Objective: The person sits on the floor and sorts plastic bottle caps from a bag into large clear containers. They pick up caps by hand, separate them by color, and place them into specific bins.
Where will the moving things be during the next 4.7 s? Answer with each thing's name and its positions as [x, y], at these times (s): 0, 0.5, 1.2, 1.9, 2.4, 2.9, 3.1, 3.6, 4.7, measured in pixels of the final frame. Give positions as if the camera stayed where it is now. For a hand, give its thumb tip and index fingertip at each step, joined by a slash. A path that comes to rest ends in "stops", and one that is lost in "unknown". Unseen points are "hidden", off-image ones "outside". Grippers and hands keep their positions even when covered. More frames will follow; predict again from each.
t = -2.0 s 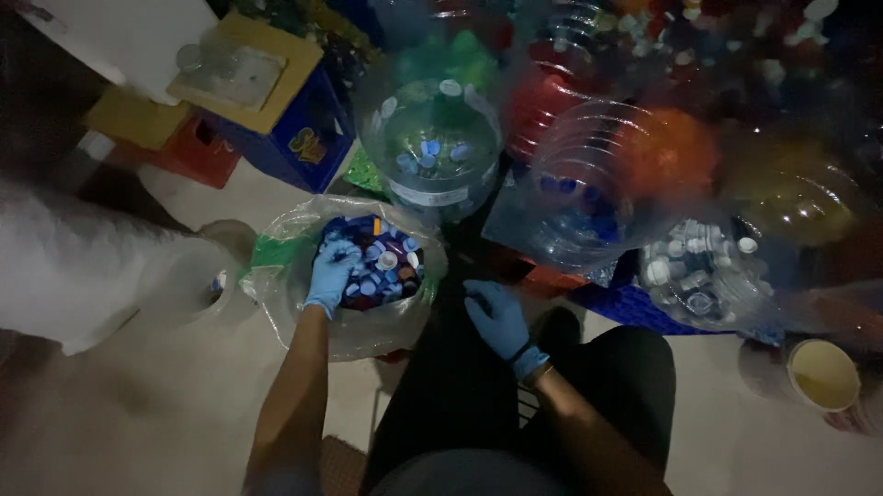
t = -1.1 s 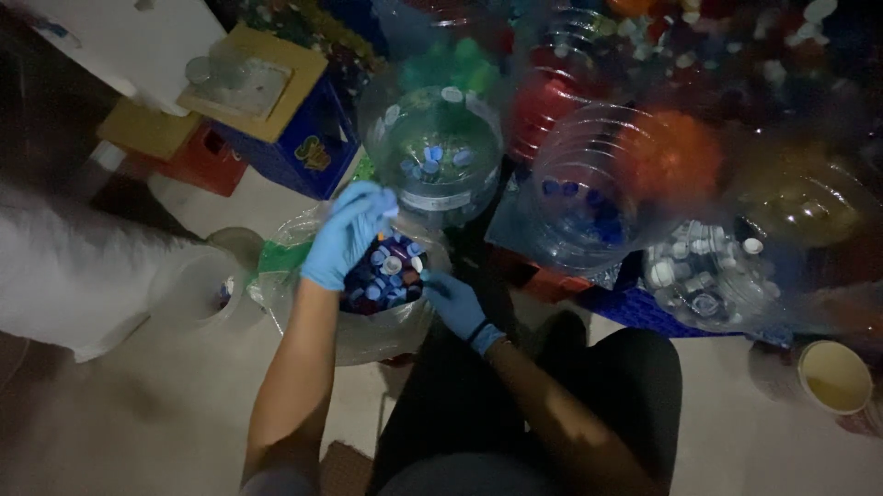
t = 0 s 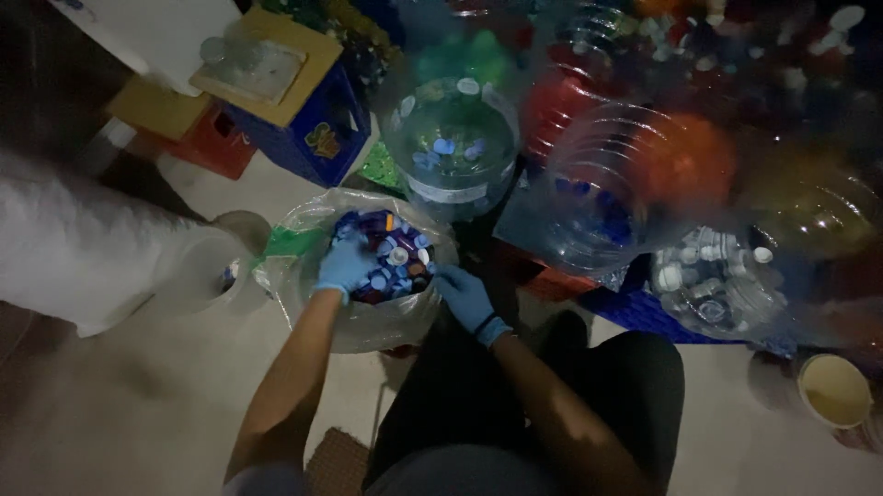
left hand: [382, 248]/[373, 247] [376, 273]/[372, 277] [372, 255]/[372, 253] [422, 262]/[422, 254] [396, 259]/[394, 251] [395, 283]/[388, 282] [393, 280]/[386, 282] [393, 266]/[390, 261] [396, 266]/[406, 258]
right hand: [436, 279]/[435, 270] [437, 279]/[433, 267] [436, 281]/[435, 272] [418, 298]/[425, 279] [508, 232]/[523, 224] [614, 202]/[651, 178] [573, 223]/[584, 213] [438, 294]/[445, 278] [568, 201]/[575, 190]

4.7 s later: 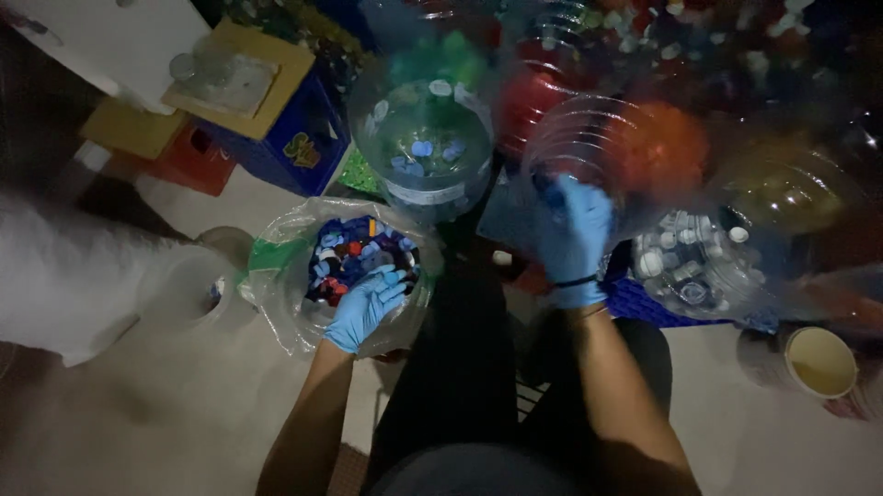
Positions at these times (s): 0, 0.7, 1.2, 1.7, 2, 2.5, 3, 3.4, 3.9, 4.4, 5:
light blue bottle cap: hidden hidden hidden hidden hidden hidden [439, 238] [423, 151] hidden hidden hidden
left hand: [381, 273]/[390, 264] [398, 130]/[388, 113] [325, 192]/[324, 182] [367, 277]/[360, 278] [375, 268]/[372, 265] [456, 281]/[457, 272] [447, 253]/[446, 237] [421, 147]/[406, 116] [386, 280]/[379, 267] [366, 280]/[369, 277] [370, 279]/[369, 272]
right hand: [544, 198]/[550, 186] [574, 210]/[584, 196] [572, 212]/[580, 201] [574, 216]/[580, 207] [569, 223]/[579, 209] [456, 289]/[456, 261] [456, 284]/[466, 244] [493, 262]/[497, 242] [440, 293]/[443, 269] [420, 314]/[416, 293] [416, 312]/[418, 295]

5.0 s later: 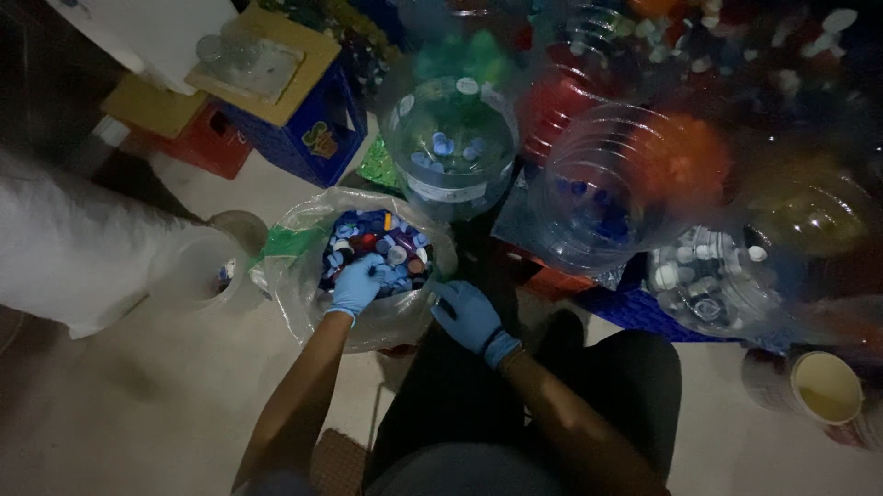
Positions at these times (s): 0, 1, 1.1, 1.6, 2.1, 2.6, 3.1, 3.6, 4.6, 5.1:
left hand: [382, 271]/[382, 264] [392, 271]/[387, 267] [407, 281]/[397, 271] [412, 276]/[407, 281] [394, 271]/[393, 265] [395, 265]/[399, 256] [411, 276]/[405, 278] [393, 261]/[389, 255] [395, 265]/[384, 270] [397, 262]/[391, 260]
right hand: [429, 306]/[432, 290] [446, 165]/[462, 158] [448, 160]/[462, 146] [424, 248]/[425, 234] [421, 271]/[424, 257] [403, 277]/[406, 261] [446, 160]/[457, 143] [432, 222]/[438, 205] [451, 159]/[450, 161] [445, 196]/[443, 172]

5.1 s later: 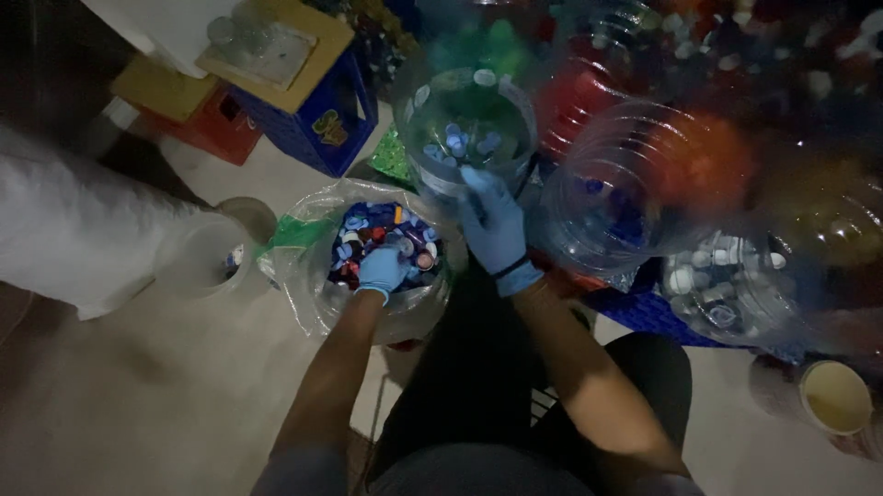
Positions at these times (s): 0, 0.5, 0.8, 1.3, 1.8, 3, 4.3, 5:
large white bottle cap: [404, 247] [404, 247] [404, 247] [404, 247] [404, 247] [499, 262] [675, 273] [675, 273]
left hand: [406, 259]/[400, 257] [388, 243]/[386, 247] [404, 246]/[400, 242] [414, 226]/[419, 222] [411, 267]/[406, 246] [460, 263]/[471, 251] [442, 253]/[432, 258] [421, 258]/[418, 253]
right hand: [460, 198]/[459, 172] [420, 269]/[426, 258] [414, 263]/[414, 239] [418, 240]/[425, 214] [457, 152]/[488, 82] [499, 283]/[520, 242] [731, 323]/[767, 305] [510, 311]/[515, 284]

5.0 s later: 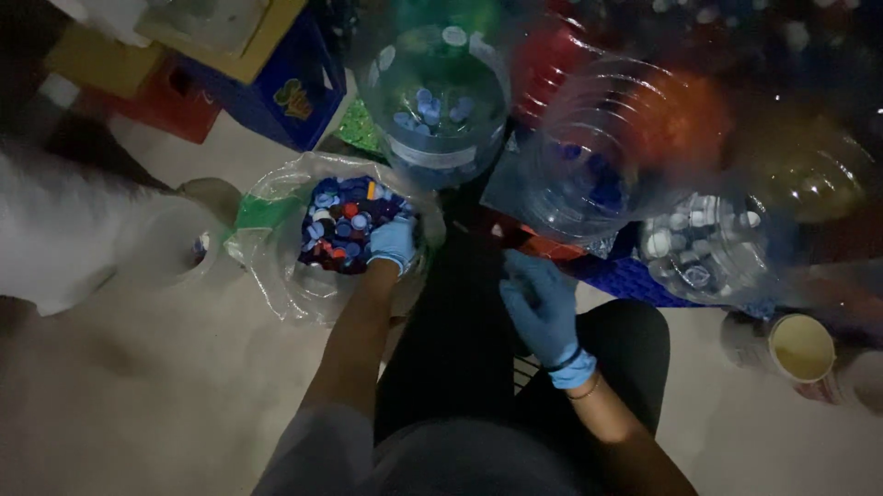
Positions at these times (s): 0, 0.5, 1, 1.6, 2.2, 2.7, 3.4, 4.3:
white bottle cap: hidden hidden [413, 241] [736, 229] hidden hidden hidden hidden
left hand: [409, 233]/[405, 228] [397, 228]/[396, 226] [397, 235]/[399, 226] [482, 242]/[489, 205] [626, 233]/[641, 197] [355, 227]/[352, 214] [365, 216]/[362, 210] [391, 143]/[398, 126]
right hand: [502, 285]/[506, 257] [433, 261]/[437, 240] [402, 253]/[411, 214] [709, 230]/[765, 209] [802, 251]/[860, 237] [486, 222]/[491, 202] [405, 254]/[401, 229] [425, 100]/[441, 87]

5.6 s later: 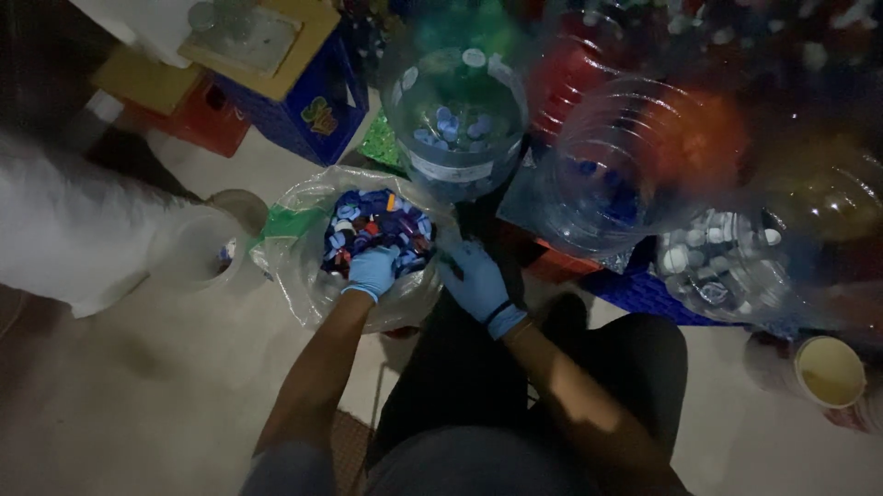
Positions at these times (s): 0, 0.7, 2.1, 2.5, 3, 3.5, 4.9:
left hand: [395, 257]/[392, 260] [395, 238]/[389, 230] [463, 117]/[459, 81] [425, 196]/[420, 204] [418, 271]/[407, 265] [417, 254]/[417, 259] [384, 230]/[380, 215]
right hand: [434, 264]/[441, 254] [395, 259]/[393, 227] [472, 132]/[473, 106] [471, 174]/[467, 152] [418, 244]/[414, 245] [426, 259]/[426, 245] [386, 242]/[390, 217]

